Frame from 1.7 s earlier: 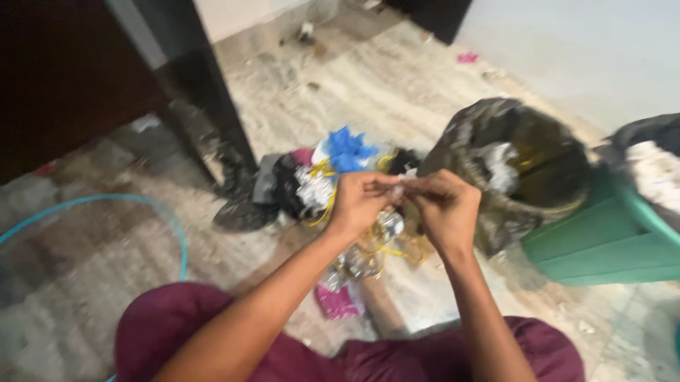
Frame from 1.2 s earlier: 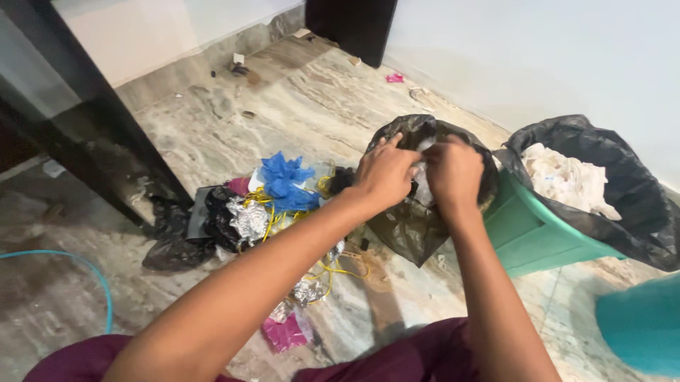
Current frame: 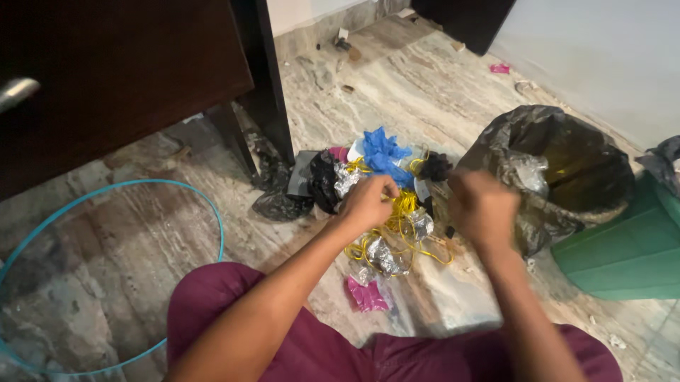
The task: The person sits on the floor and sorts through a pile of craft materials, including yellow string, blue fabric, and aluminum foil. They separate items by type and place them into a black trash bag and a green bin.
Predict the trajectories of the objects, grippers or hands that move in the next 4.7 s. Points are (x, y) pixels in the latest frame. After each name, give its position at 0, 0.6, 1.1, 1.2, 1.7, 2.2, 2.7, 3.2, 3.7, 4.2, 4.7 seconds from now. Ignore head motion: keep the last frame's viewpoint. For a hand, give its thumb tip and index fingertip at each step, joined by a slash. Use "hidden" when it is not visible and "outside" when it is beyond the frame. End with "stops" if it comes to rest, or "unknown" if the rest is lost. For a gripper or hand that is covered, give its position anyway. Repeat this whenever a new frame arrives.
small coil of yellow string: hidden hidden (408, 179) (417, 179) (451, 168) (561, 141) (524, 168) (532, 192) stops
crumpled aluminum foil piece: (421, 223) (421, 223) (421, 223) (421, 223) (421, 223) (421, 223) (421, 223) (421, 223) (417, 199) (424, 200) (420, 204)
left hand: (389, 200)/(394, 193) (403, 188)/(403, 177) (405, 181)/(413, 171) (412, 182)/(419, 167) (438, 164)/(441, 164) (537, 154)/(540, 142) (519, 150)/(528, 143) (410, 183)/(411, 177) (410, 203)/(413, 204) (418, 199)/(416, 188) (424, 194)/(424, 188)
right hand: (459, 189)/(453, 178) (423, 188)/(420, 182) (413, 188)/(415, 177) (421, 187)/(426, 177) (453, 176)/(451, 160) (578, 146)/(575, 127) (532, 162)/(541, 131) (423, 215)/(415, 199) (429, 207)/(427, 198) (428, 206)/(430, 194) (427, 200)/(427, 192)

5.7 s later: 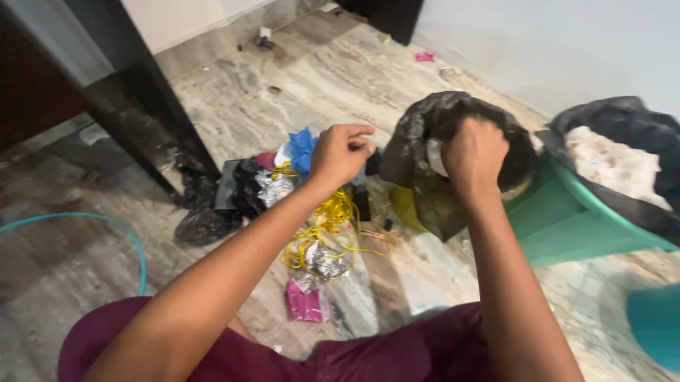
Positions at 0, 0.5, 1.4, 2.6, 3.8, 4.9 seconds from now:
crumpled aluminum foil piece: (425, 172) (464, 159) stops
small translucent plastic piece: (346, 164) (349, 164) (349, 168) (429, 142) hidden hidden
black rectangular piece: (361, 204) (361, 204) (361, 204) hidden (356, 198) (452, 151)
left hand: (372, 145)/(371, 131) (331, 167)/(329, 155) (341, 174)/(353, 151) (426, 153)/(428, 145) (335, 213)/(334, 205) (441, 157)/(436, 122)
right hand: (459, 135)/(456, 134) (355, 180)/(345, 172) (361, 164)/(351, 164) (438, 154)/(441, 152) (346, 217)/(370, 213) (456, 150)/(459, 134)

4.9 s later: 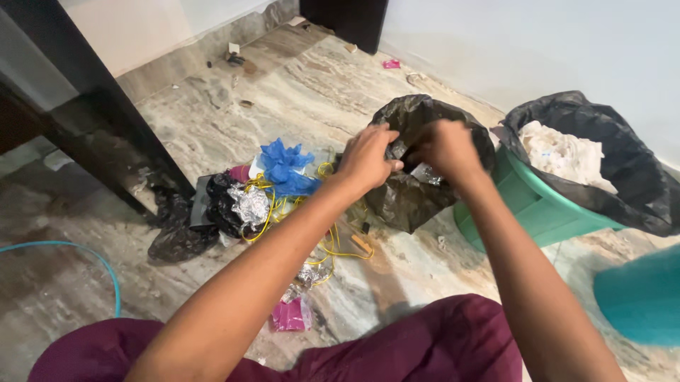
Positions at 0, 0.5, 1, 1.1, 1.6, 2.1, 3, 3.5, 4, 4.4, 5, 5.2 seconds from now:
small wooden stick: (361, 245) (361, 245) (361, 245) (361, 245) (374, 202) (395, 133) hidden hidden hidden hidden hidden hidden
thin white plastic bag: hidden hidden hidden hidden hidden hidden hidden hidden hidden (306, 230) (287, 221) (298, 209)
left hand: (402, 162)/(395, 130) (384, 160)/(369, 123) (309, 224)/(312, 214) (307, 231)/(312, 224) (310, 236)/(313, 229) (364, 177)/(362, 165) (368, 171)/(369, 166) (277, 248)/(281, 244) (283, 238)/(294, 228) (298, 229)/(299, 222) (296, 186)/(302, 179) (295, 199)/(292, 172)
right hand: (416, 155)/(418, 140) (399, 164)/(401, 163) (376, 156)/(380, 160) (340, 207)/(346, 208) (343, 238)/(343, 235) (403, 153)/(403, 150) (413, 135)/(411, 129) (300, 255)/(302, 248) (310, 246)/(311, 243) (310, 230)/(312, 229) (289, 214)/(296, 197) (300, 196)/(304, 191)

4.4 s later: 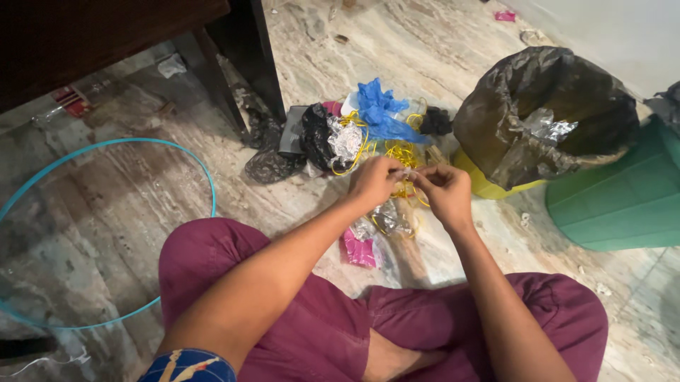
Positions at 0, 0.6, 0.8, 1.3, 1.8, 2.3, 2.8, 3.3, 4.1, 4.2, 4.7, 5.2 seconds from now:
thin white plastic bag: (408, 176) (402, 161) (413, 152) (413, 128) (425, 141) (447, 142) (419, 144) (425, 142) (423, 135) (426, 139) (438, 141) (445, 122)
left hand: (399, 174)/(401, 168) (422, 127)/(427, 121) (416, 140)/(415, 113) (409, 114)/(410, 109) (419, 134)/(422, 126) (387, 121)/(363, 81) (416, 124)/(415, 112) (418, 127)/(415, 112) (413, 137)/(423, 125) (421, 148)/(434, 118) (432, 149)/(437, 124) (441, 130)/(442, 116)
right hand: (414, 176)/(416, 176) (406, 155)/(414, 140) (420, 139)/(423, 134) (431, 134)/(430, 118) (431, 142)/(441, 118) (476, 138)/(465, 121) (437, 144)/(435, 114) (441, 138)/(440, 115) (426, 141)/(427, 135) (434, 143)/(437, 134) (437, 143)/(439, 130) (463, 128)/(468, 103)

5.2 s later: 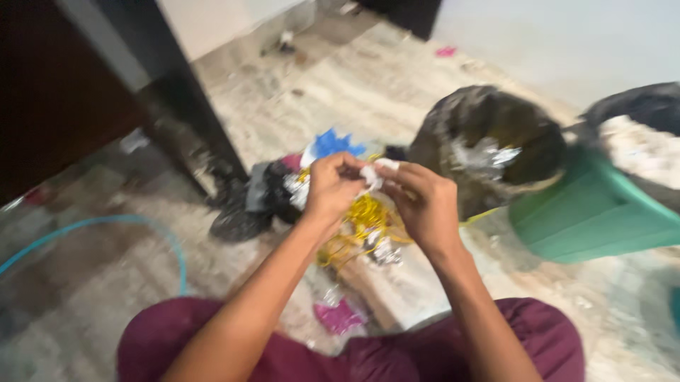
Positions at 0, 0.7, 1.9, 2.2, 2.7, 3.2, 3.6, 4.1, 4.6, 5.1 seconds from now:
thin white plastic bag: (373, 175) (443, 159) (453, 161) stops
crumpled aluminum foil piece: (384, 249) (384, 249) (370, 243) (377, 227) (361, 203) (406, 181) hidden hidden hidden hidden
pink and clear plastic wrapper: (338, 316) (338, 316) (338, 316) (338, 316) (338, 316) (338, 316) (338, 316) (338, 316) (333, 333) (358, 247)
left hand: (371, 182)/(369, 169) (449, 141)/(455, 134) (353, 240)/(350, 223) (360, 229)/(363, 214) (358, 209)/(361, 198) (404, 183)/(404, 173) (457, 168)/(453, 150) (429, 201)/(429, 183) (336, 267)/(335, 252) (356, 242)/(351, 231)
right hand: (381, 184)/(379, 163) (448, 166)/(448, 166) (379, 249)/(373, 244) (382, 236)/(389, 229) (361, 215)/(362, 204) (413, 186)/(414, 176) (451, 147)/(448, 143) (468, 141)/(468, 126) (342, 336)/(346, 311) (368, 252)/(362, 232)

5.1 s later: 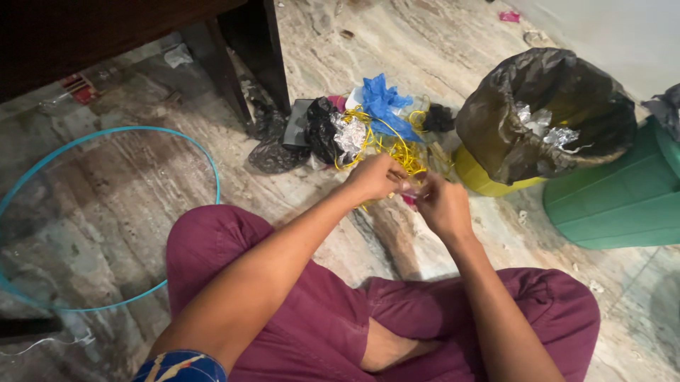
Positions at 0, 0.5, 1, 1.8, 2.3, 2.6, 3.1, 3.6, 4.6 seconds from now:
pink and clear plastic wrapper: (410, 192) (413, 152) (412, 140) (407, 136) (553, 93) hidden hidden hidden hidden
large tangle of yellow string: (404, 159) (404, 159) (404, 159) (404, 159) (404, 159) (404, 159) (404, 159) (406, 167) (453, 137)
left hand: (408, 187)/(404, 176) (411, 148)/(413, 139) (410, 136)/(411, 125) (404, 133)/(405, 125) (496, 146)/(499, 128) (535, 124)/(539, 113) (451, 134)/(453, 128) (402, 158)/(399, 152) (444, 161)/(443, 143)
right hand: (420, 198)/(418, 178) (432, 158)/(438, 130) (423, 142)/(417, 130) (414, 137)/(415, 128) (557, 96)/(562, 94) (506, 126)/(510, 123) (557, 85)/(557, 78) (413, 175)/(414, 151) (466, 110)/(463, 111)

